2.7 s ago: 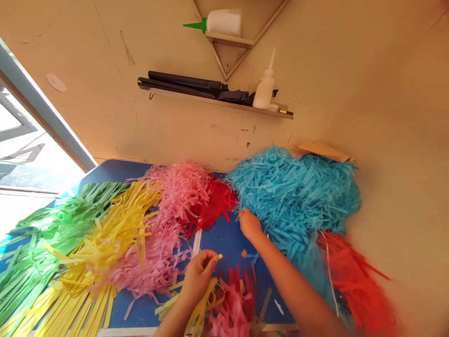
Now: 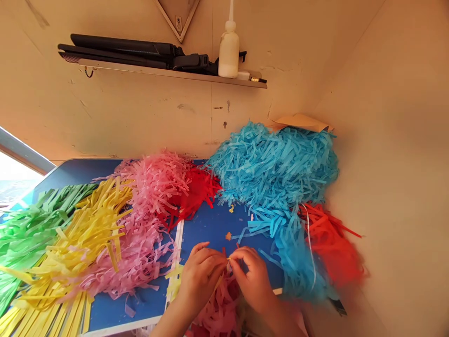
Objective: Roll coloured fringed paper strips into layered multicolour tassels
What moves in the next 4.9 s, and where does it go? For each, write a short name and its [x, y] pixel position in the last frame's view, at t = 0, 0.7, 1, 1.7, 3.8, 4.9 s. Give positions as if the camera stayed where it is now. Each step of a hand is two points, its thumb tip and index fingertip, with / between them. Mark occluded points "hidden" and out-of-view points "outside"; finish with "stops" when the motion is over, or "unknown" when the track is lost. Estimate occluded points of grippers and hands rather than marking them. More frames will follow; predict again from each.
yellow paper tassel: [177, 280] [211, 277] [201, 277] [202, 277] [186, 303] [186, 303]
white string: [310, 243] [313, 255] [313, 251] [315, 248] hidden hidden
left hand: [223, 260]/[228, 264] [227, 262]/[224, 260] [214, 258]/[212, 255] [213, 259]/[211, 252] [37, 270]/[35, 265] outside
right hand: [235, 257]/[232, 263] [307, 202]/[306, 203] [310, 204]/[308, 207] [320, 203]/[318, 205] unknown

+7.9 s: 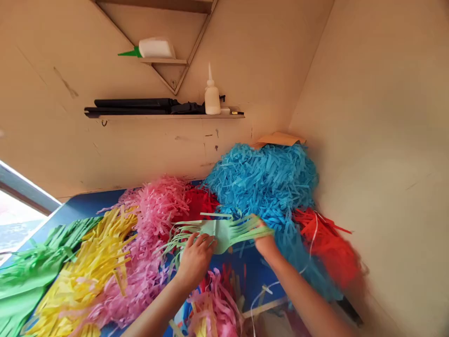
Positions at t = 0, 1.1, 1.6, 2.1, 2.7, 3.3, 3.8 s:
green fringed paper strip: [219, 234] [218, 247] [218, 247] [218, 245] [218, 240] stops
left hand: [210, 248]/[217, 244] [210, 246]/[207, 248] [209, 245]/[206, 246] [214, 256]/[217, 250] [208, 244]/[209, 246] [209, 240]/[206, 246] [207, 239]/[205, 242]
right hand: [255, 223]/[253, 214] [225, 240]/[226, 241] [225, 240]/[227, 241] [228, 253]/[221, 246] [229, 243]/[228, 245] [228, 238]/[231, 242] [228, 237]/[231, 238]

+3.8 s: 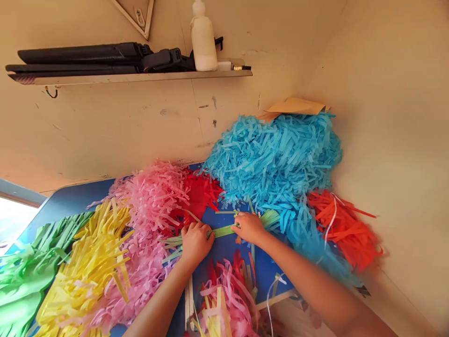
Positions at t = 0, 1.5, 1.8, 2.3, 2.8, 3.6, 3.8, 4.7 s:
left hand: [212, 231]/[209, 233] [209, 230]/[207, 235] [209, 229]/[206, 234] [213, 235]/[218, 235] [219, 229]/[221, 232] [211, 231]/[210, 236] [213, 231]/[212, 233] [214, 240]/[222, 238]
right hand: [233, 225]/[237, 226] [235, 222]/[240, 227] [236, 224]/[241, 228] [232, 226]/[232, 230] [226, 226]/[227, 226] [236, 225]/[239, 229] [237, 225]/[240, 229] [223, 237]/[222, 238]

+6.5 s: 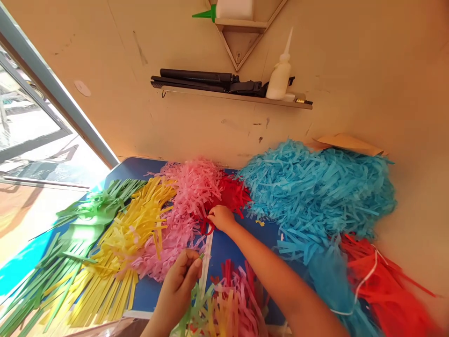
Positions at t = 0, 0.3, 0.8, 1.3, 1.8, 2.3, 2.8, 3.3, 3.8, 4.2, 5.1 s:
green fringed paper strip: [195, 304] [192, 300] [201, 299] [231, 294] [233, 272] [242, 280] [244, 279] [245, 278] [250, 280] [253, 287] [259, 287]
white string: [356, 295] [356, 295] [356, 295] [356, 295] [356, 295] [356, 295] [356, 295] [356, 295] [356, 295] [356, 295] [340, 301]
left hand: [202, 257]/[200, 266] [198, 254]/[197, 263] [217, 244]/[216, 250] [242, 253]/[242, 255] [248, 261]/[250, 265] [255, 269]/[257, 274] [256, 272]/[257, 277] [256, 271]/[258, 277] [264, 274]/[265, 277] [267, 272]/[274, 277] unknown
right hand: [209, 216]/[208, 216] [215, 210]/[212, 202] [232, 229]/[231, 228] [252, 251]/[252, 251] [259, 257]/[258, 259] [262, 267]/[262, 267] [266, 270]/[263, 270] [265, 275]/[263, 269] [270, 275]/[264, 277] [276, 275]/[269, 273] [378, 247]/[372, 248]

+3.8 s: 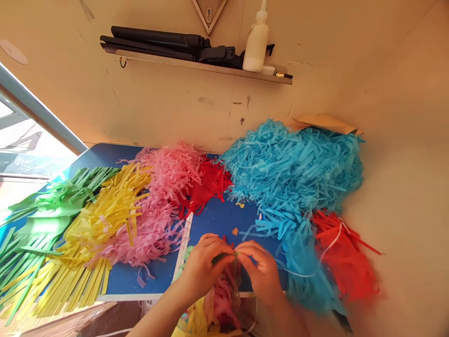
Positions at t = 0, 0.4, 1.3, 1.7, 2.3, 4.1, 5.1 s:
green fringed paper strip: [219, 259] [221, 265] [227, 265] [230, 265] [217, 280] [237, 334] outside
yellow paper tassel: [196, 320] [196, 320] [196, 320] [196, 320] [196, 320] [196, 320] outside
white string: [320, 259] [320, 259] [306, 268] [293, 264] [268, 256] [268, 323] hidden
right hand: [239, 253]/[233, 255] [245, 252]/[238, 251] [340, 220]/[336, 222] unknown

